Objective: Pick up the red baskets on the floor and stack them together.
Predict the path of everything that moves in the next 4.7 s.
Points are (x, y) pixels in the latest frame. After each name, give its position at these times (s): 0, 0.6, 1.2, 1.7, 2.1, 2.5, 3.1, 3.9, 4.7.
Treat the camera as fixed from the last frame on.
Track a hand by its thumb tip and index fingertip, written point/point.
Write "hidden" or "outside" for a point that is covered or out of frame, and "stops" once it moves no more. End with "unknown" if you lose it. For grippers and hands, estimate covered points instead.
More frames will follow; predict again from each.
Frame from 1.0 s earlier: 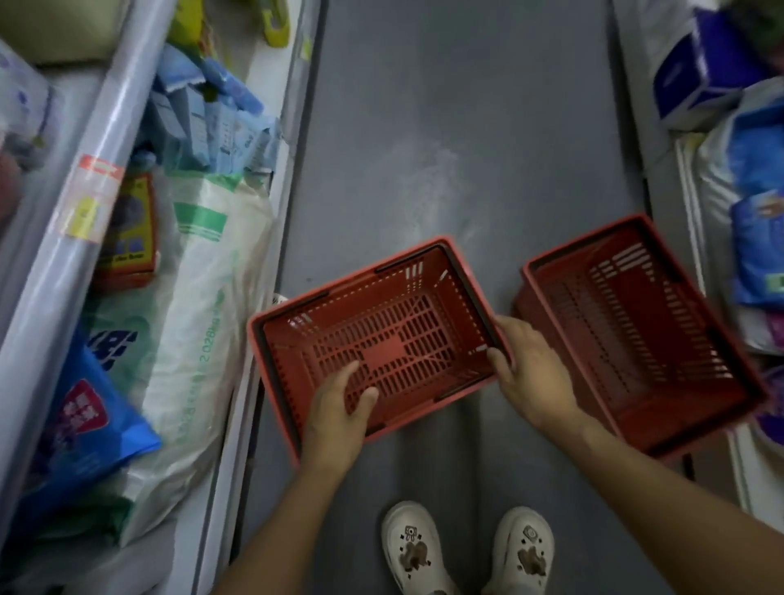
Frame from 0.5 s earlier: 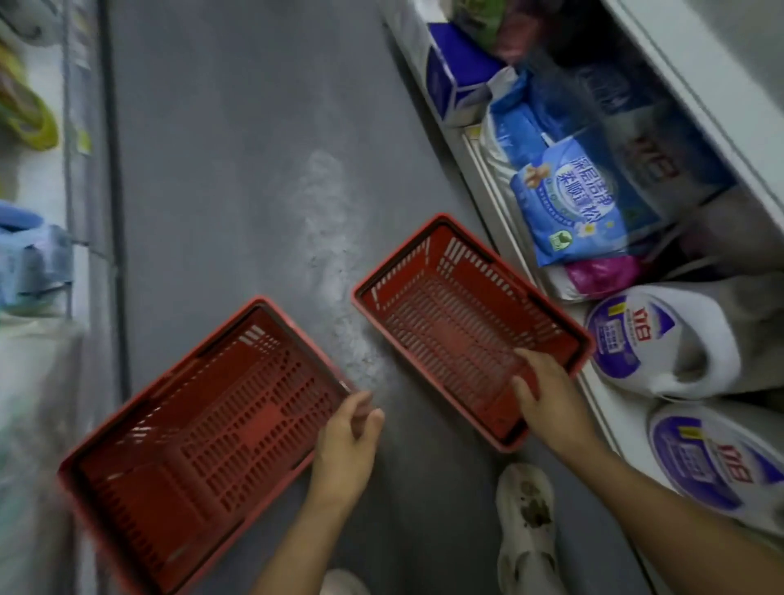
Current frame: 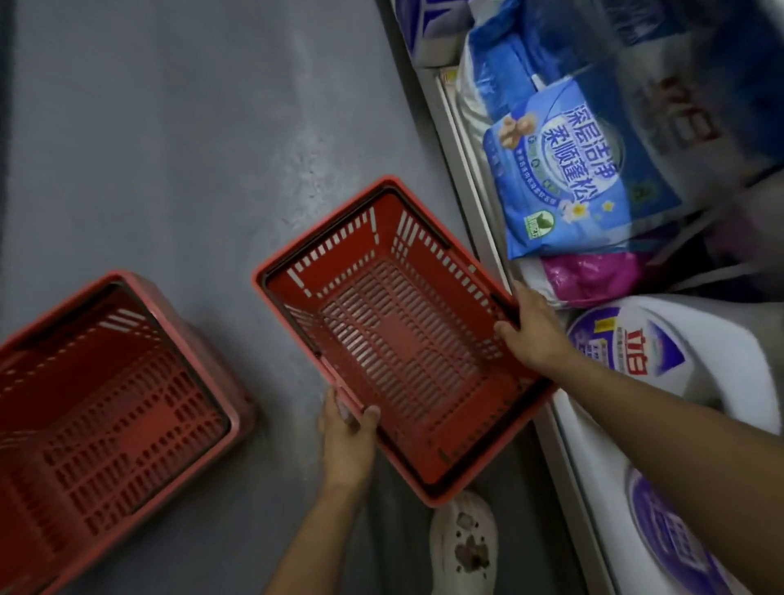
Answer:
red shopping basket: (104, 429) (104, 429) (104, 429) (104, 429) hidden hidden hidden (155, 533) outside
red shopping basket: (402, 341) (377, 357) outside outside outside outside (4, 478) (30, 466) outside
left hand: (377, 406)/(343, 379) (303, 419)/(264, 383) outside outside outside outside outside outside outside
right hand: (497, 328)/(514, 290) (485, 329)/(494, 295) (169, 372)/(175, 290) (5, 529)/(146, 391) (17, 544)/(26, 431) outside (117, 404)/(142, 344) (151, 402)/(156, 347) (133, 420)/(158, 359)

